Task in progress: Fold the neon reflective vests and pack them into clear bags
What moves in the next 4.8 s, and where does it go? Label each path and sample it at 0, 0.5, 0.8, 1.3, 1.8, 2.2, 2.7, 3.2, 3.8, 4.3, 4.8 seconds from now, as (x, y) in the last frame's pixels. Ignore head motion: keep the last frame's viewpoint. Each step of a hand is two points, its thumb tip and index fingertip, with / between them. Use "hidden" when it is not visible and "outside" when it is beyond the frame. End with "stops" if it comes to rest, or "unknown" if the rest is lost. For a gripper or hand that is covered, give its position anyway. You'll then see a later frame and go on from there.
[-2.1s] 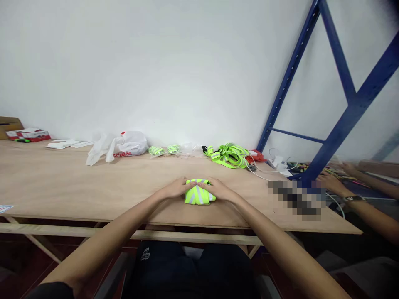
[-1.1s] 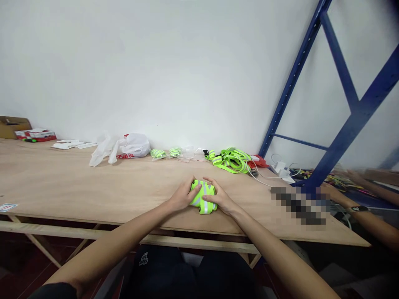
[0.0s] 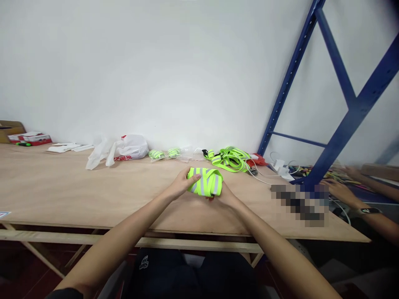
folded neon reflective vest: (204, 182) (200, 180) (201, 186) (204, 192) (204, 190) (206, 188) (214, 188) (215, 186) stops
clear zip bag: hidden hidden hidden hidden hidden hidden (189, 154) (195, 149) (174, 189) (174, 187) (183, 187)
left hand: (202, 174)/(199, 173) (196, 176)/(192, 174) (199, 183)/(196, 180) (202, 190)/(203, 183) (200, 181)/(201, 180) (195, 168)/(197, 166) (187, 163)/(186, 159) (193, 149)/(193, 148) (189, 192)/(193, 167) (193, 194)/(192, 169) (199, 194)/(206, 165)
right hand: (203, 189)/(203, 188) (210, 186)/(202, 175) (209, 175)/(203, 178) (208, 181)/(202, 179) (200, 188)/(202, 183) (205, 185)/(206, 181) (213, 186)/(213, 183) (214, 184)/(214, 181) (216, 181)/(217, 178) (216, 181)/(217, 178) (216, 190)/(212, 177)

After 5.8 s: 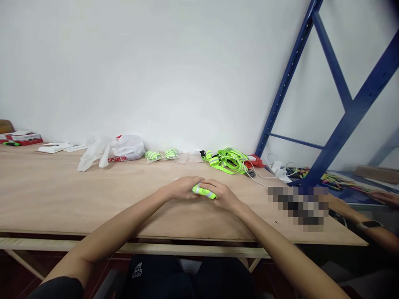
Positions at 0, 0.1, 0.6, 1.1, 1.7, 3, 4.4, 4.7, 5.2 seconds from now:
folded neon reflective vest: (204, 192) (203, 190) (204, 181) (208, 175) (210, 166) (202, 175) (194, 189) (195, 180) (188, 183)
clear zip bag: (186, 196) (185, 196) (190, 185) (192, 197) (194, 193) (196, 191) (193, 187) (194, 178) (189, 180)
left hand: (201, 198)/(206, 186) (201, 194)/(204, 185) (196, 189)/(199, 174) (207, 172)/(212, 175) (207, 181)/(212, 170) (209, 178)/(209, 169) (202, 172)/(202, 176) (202, 164)/(204, 168) (191, 156)/(191, 160)
right hand: (205, 194)/(196, 187) (202, 192)/(195, 185) (200, 183)/(203, 171) (205, 166)/(203, 159) (210, 159)/(206, 150) (202, 169)/(200, 163) (201, 180)/(199, 176) (201, 173)/(197, 171) (205, 163)/(208, 152)

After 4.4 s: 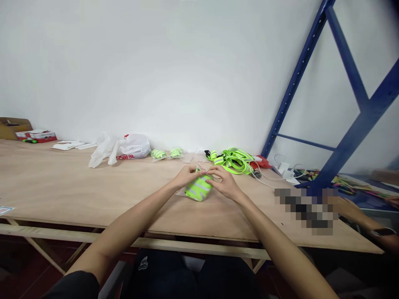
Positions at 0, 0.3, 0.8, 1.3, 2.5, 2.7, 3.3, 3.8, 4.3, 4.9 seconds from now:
folded neon reflective vest: (199, 188) (200, 179) (193, 182) (197, 186) (202, 191) (201, 193) (202, 197) stops
clear zip bag: (198, 186) (199, 177) (193, 179) (197, 182) (202, 187) (201, 189) (202, 193) stops
left hand: (207, 171)/(207, 175) (208, 163)/(210, 167) (197, 156)/(196, 159) (196, 160)/(196, 168) (196, 166)/(192, 169) (197, 168)/(191, 171) (200, 172)/(196, 175) (202, 176)/(198, 177) (203, 177)/(198, 179) (189, 171)/(188, 170)
right hand: (206, 179)/(204, 175) (206, 172)/(202, 170) (211, 162)/(213, 151) (213, 166)/(213, 169) (214, 169)/(215, 172) (213, 170)/(214, 174) (211, 173)/(211, 177) (209, 175)/(209, 178) (207, 177)/(208, 180) (205, 180)/(207, 184)

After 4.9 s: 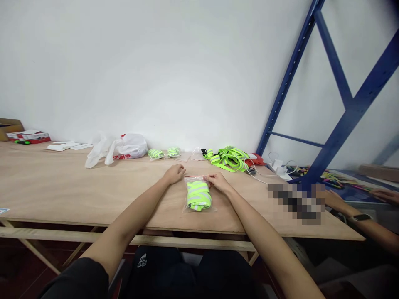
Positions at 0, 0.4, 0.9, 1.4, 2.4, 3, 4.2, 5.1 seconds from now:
folded neon reflective vest: (198, 195) (199, 195) (198, 192) (198, 191) (180, 152) stops
clear zip bag: (198, 193) (199, 192) (198, 189) (199, 189) (181, 152) stops
clear zip bag: hidden (185, 157) (185, 157) (185, 159) (173, 164) (182, 173) hidden (166, 165)
neon reflective strap vest: (228, 159) (228, 159) (228, 159) (228, 159) (228, 159) (226, 159) (201, 198) (205, 192)
left hand: (186, 169)/(185, 169) (188, 166)/(187, 164) (187, 166)/(186, 165) (189, 168)/(187, 167) (174, 168)/(173, 169) (181, 174)/(175, 178) unknown
right hand: (202, 178)/(204, 182) (202, 177)/(203, 181) (202, 174)/(205, 178) (203, 174)/(206, 177) (196, 159)/(192, 155) (225, 174)/(229, 167) (206, 179)/(204, 173) (221, 179)/(219, 175)

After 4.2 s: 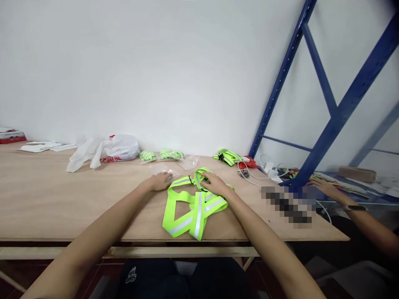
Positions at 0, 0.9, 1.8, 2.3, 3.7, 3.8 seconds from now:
neon reflective strap vest: (196, 203) (200, 197) (198, 189) (195, 193) (189, 185) (187, 183)
right hand: (201, 183)/(198, 176) (215, 182)/(214, 178) (239, 170)/(237, 170) (211, 186)/(203, 179) (250, 169)/(252, 169) (251, 169)/(252, 171)

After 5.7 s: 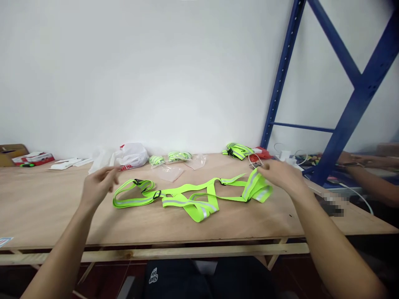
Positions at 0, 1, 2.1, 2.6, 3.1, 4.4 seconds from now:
neon reflective strap vest: (195, 197) (199, 183) (203, 161) (197, 152) (206, 190) (193, 162)
left hand: (123, 169)/(126, 170) (182, 160)/(181, 160) (180, 83)/(181, 83) (254, 159)/(259, 163) (229, 199)/(243, 196) (142, 116)/(138, 122)

